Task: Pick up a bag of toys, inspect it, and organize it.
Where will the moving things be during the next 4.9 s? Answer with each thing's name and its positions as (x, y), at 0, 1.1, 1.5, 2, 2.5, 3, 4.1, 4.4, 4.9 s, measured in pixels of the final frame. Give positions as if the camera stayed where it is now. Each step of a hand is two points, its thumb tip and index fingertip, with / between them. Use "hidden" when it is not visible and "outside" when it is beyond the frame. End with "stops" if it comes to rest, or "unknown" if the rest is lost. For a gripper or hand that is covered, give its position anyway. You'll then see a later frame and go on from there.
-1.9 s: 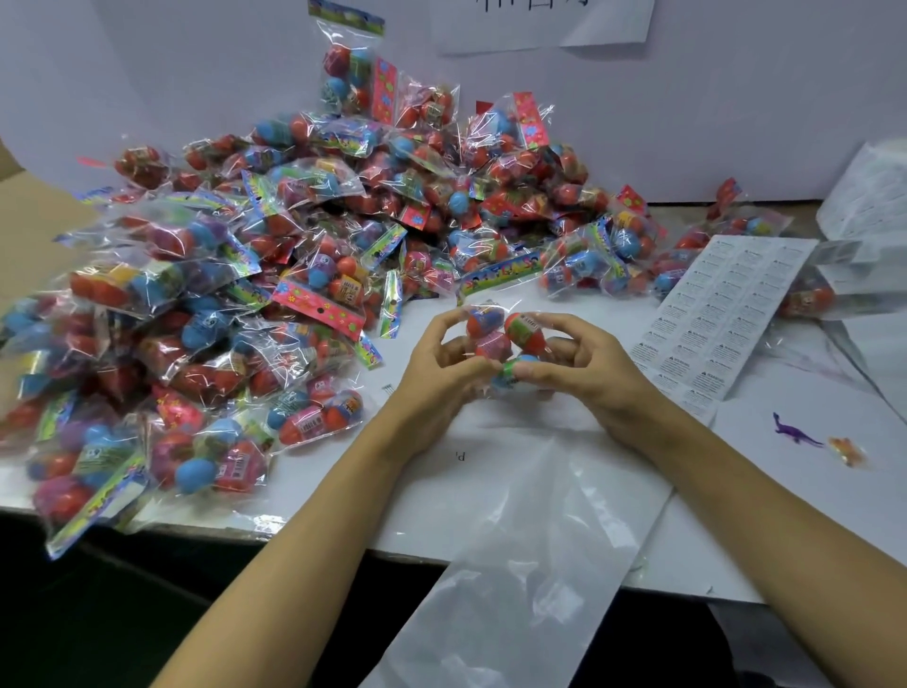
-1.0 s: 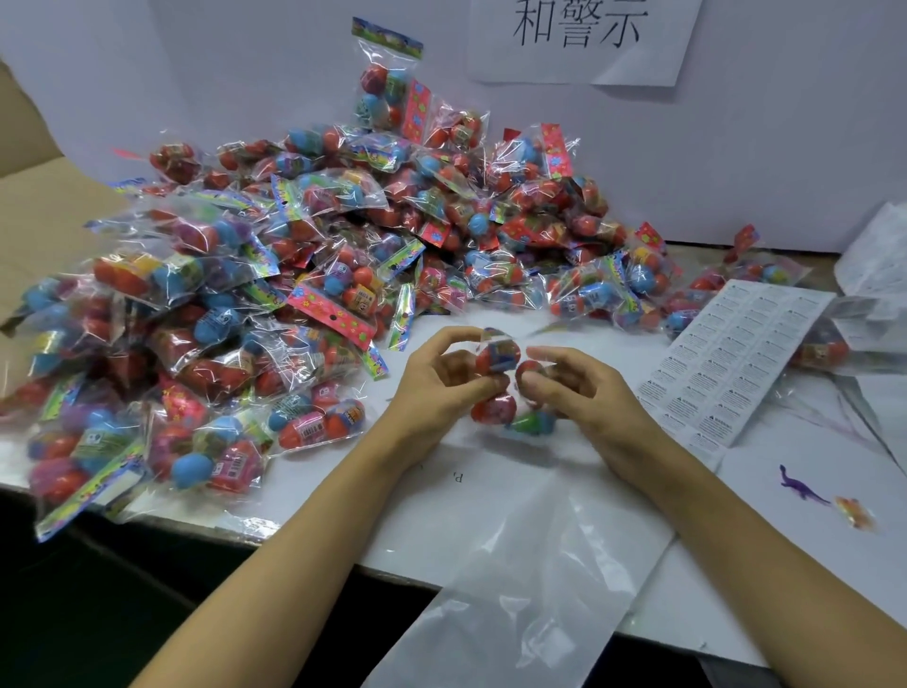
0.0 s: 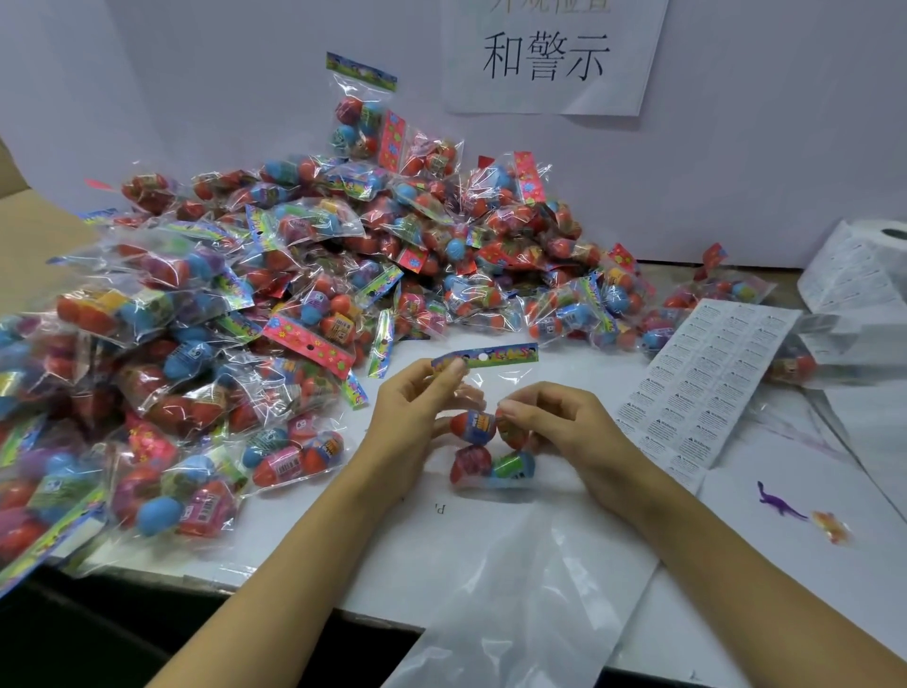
clear bag of toy eggs: (489, 420) (503, 406) (502, 392) (502, 375) (626, 338) (505, 369) (491, 375) (503, 394) (509, 415)
left hand: (467, 361)/(471, 375) (493, 378)/(498, 394) (486, 387)/(494, 390) (478, 367)/(490, 370) (450, 345)/(487, 378) (476, 369)/(478, 372) (463, 377)/(461, 365) (489, 394)/(488, 370) (524, 453)/(513, 407)
right hand: (501, 405)/(497, 417) (520, 385)/(510, 398) (523, 385)/(511, 384) (526, 388)/(521, 367) (628, 358)/(567, 325) (522, 400)/(519, 367) (533, 369)/(512, 361) (524, 379)/(507, 369) (515, 382)/(509, 393)

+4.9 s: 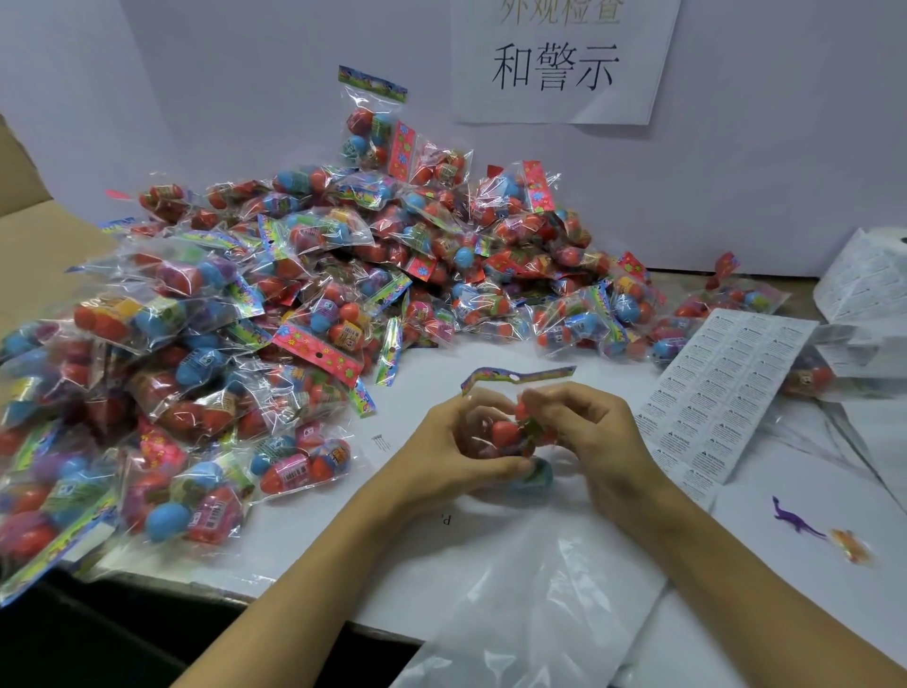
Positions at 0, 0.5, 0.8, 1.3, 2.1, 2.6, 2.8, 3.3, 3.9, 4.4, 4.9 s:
clear bag of toy eggs: (516, 426) (511, 434) (506, 425) (478, 388) (494, 357) (495, 355) (492, 355) (491, 363) (522, 356) (516, 365) (513, 357)
left hand: (531, 464)/(520, 417) (517, 419)/(515, 417) (512, 415)/(506, 409) (490, 385)/(475, 378) (487, 429)/(471, 347) (473, 435)/(465, 350) (479, 437)/(476, 358) (494, 432)/(489, 378) (515, 420)/(502, 405) (509, 433)/(497, 438) (486, 425)/(505, 425)
right hand: (522, 393)/(516, 403) (527, 401)/(520, 408) (523, 397)/(513, 400) (501, 443)/(501, 409) (536, 411)/(525, 363) (544, 416)/(525, 372) (524, 428)/(507, 396) (515, 413)/(538, 395) (529, 412)/(515, 387) (515, 440)/(520, 383) (554, 425)/(528, 371)

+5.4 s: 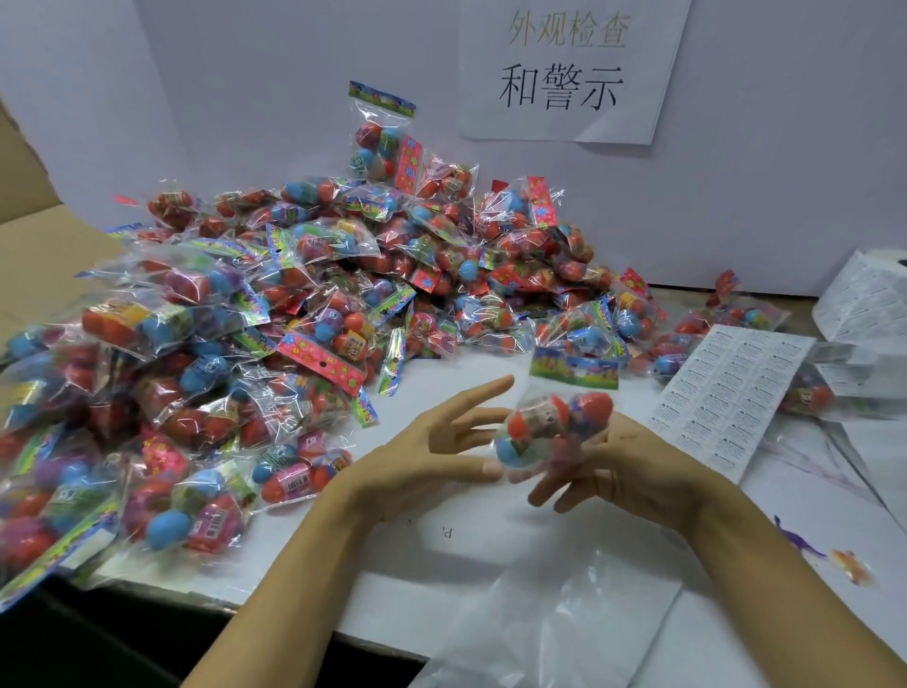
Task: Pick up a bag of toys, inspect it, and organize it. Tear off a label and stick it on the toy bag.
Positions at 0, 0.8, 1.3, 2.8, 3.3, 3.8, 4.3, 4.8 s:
clear bag of toy eggs: (558, 417) (522, 400) (509, 425) (483, 401) stops
long white strip of labels: (699, 441) (699, 441) (699, 441) (626, 466) (561, 414) stops
left hand: (501, 466)/(515, 387) (500, 421)/(508, 389) (490, 407)/(497, 411) (557, 499)/(543, 477) (529, 479)/(533, 431) (525, 483)/(538, 429) (545, 474)/(546, 413) (548, 467)/(542, 414)
right hand: (552, 456)/(516, 439) (513, 417)/(516, 398) (519, 409)/(504, 417) (642, 351)/(606, 367) (550, 471)/(561, 474) (534, 479)/(550, 487) (557, 476)/(558, 492) (533, 475)/(547, 489)

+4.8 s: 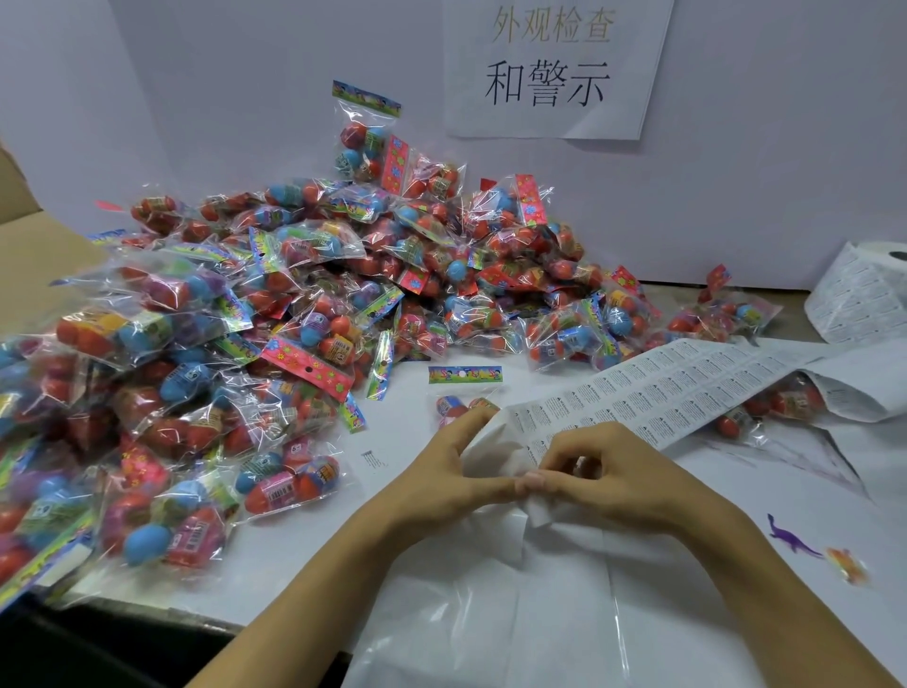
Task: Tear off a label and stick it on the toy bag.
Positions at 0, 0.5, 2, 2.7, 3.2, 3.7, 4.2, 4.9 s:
long white strip of labels: (546, 421) (546, 419) (545, 423) (547, 424) (554, 421) (559, 416) (594, 463) (666, 435)
small white label sticker: hidden hidden hidden hidden hidden hidden (575, 420) (518, 438)
left hand: (538, 470)/(531, 416) (527, 475)/(519, 424) (508, 481)/(509, 431) (519, 471)/(523, 456) (520, 470)/(520, 458) (514, 468)/(503, 436) (553, 530)/(554, 502) (516, 429)/(527, 440)
right hand: (523, 479)/(538, 493) (534, 475)/(546, 497) (534, 472)/(538, 491) (528, 496)/(544, 509) (544, 495)/(546, 514) (582, 431)/(594, 464) (577, 414)/(571, 439) (511, 439)/(526, 454)

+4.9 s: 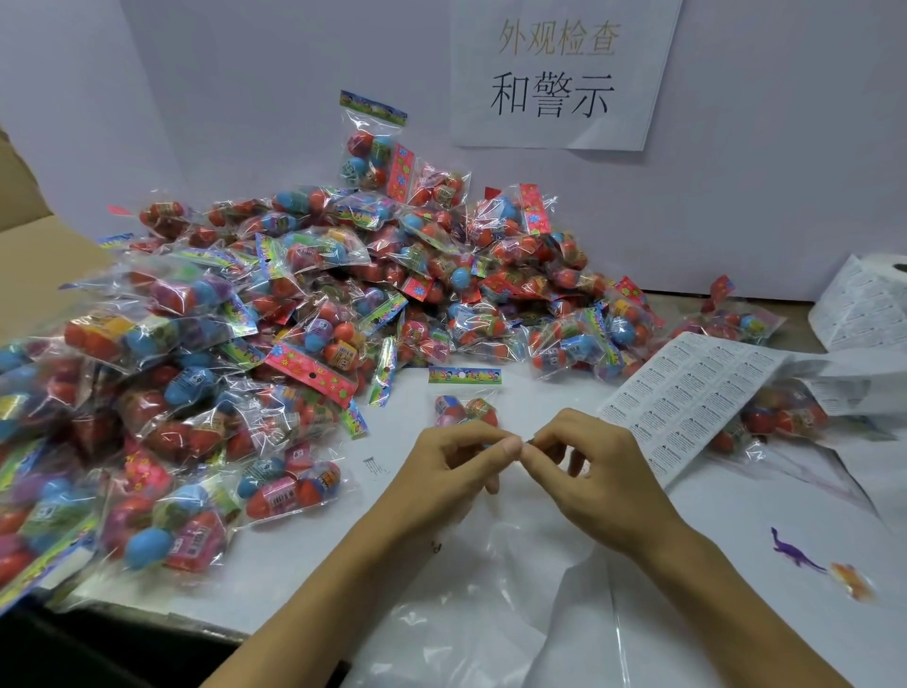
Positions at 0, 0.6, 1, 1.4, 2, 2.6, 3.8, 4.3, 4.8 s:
clear bag of toy eggs: (465, 410) (465, 410) (465, 410) (470, 420) (511, 415) (496, 443) (484, 382) (506, 396) (506, 400)
small white label sticker: (520, 447) (527, 428) (530, 428) (598, 344) (602, 346) (565, 358) (516, 438) (518, 454) (520, 458)
left hand: (518, 438)/(529, 449) (504, 426)/(514, 443) (522, 445)/(536, 432) (471, 453)/(480, 409) (517, 450)/(485, 363) (503, 428)/(499, 405) (492, 432)/(492, 398) (496, 441)/(509, 417) (515, 452)/(507, 419)
right hand: (513, 448)/(528, 463) (522, 442)/(520, 439) (523, 435)/(534, 456) (534, 419)/(593, 341) (535, 417)/(592, 346) (510, 433)/(564, 358) (530, 430)/(529, 451) (530, 441)/(535, 453) (526, 446)/(535, 457)

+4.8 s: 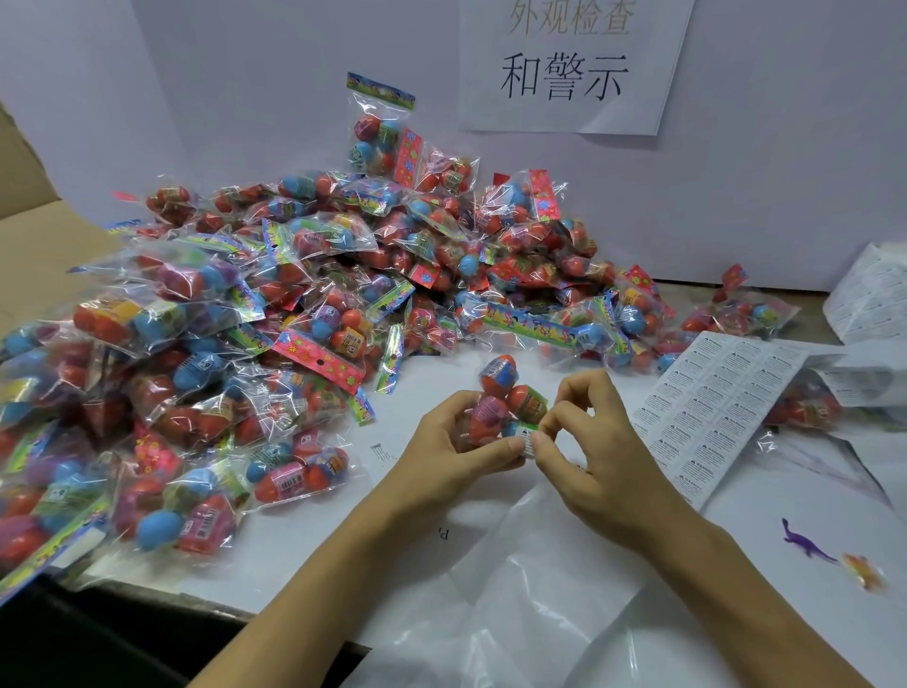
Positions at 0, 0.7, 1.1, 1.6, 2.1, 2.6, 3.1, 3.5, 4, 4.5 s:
clear bag of toy eggs: (514, 387) (501, 379) (475, 374) (477, 375) (477, 371) (481, 375) (479, 375) (489, 383) (490, 387) (502, 405)
small white label sticker: (529, 445) (514, 433) (513, 427) (519, 422) (513, 424) (511, 428) (514, 435) (515, 443) (514, 444) hidden
left hand: (523, 440)/(515, 407) (520, 430)/(502, 389) (509, 411)/(494, 380) (501, 408)/(497, 380) (510, 427)/(495, 377) (504, 434)/(487, 376) (511, 423)/(488, 376) (504, 437)/(492, 383) (489, 381)/(499, 381) (501, 396)/(513, 401)
right hand: (535, 434)/(543, 444) (521, 427)/(540, 433) (521, 421)/(531, 424) (533, 409)/(536, 414) (525, 416)/(538, 394) (522, 424)/(544, 380) (515, 416)/(544, 381) (529, 426)/(542, 379) (518, 412)/(528, 391) (534, 408)/(531, 403)

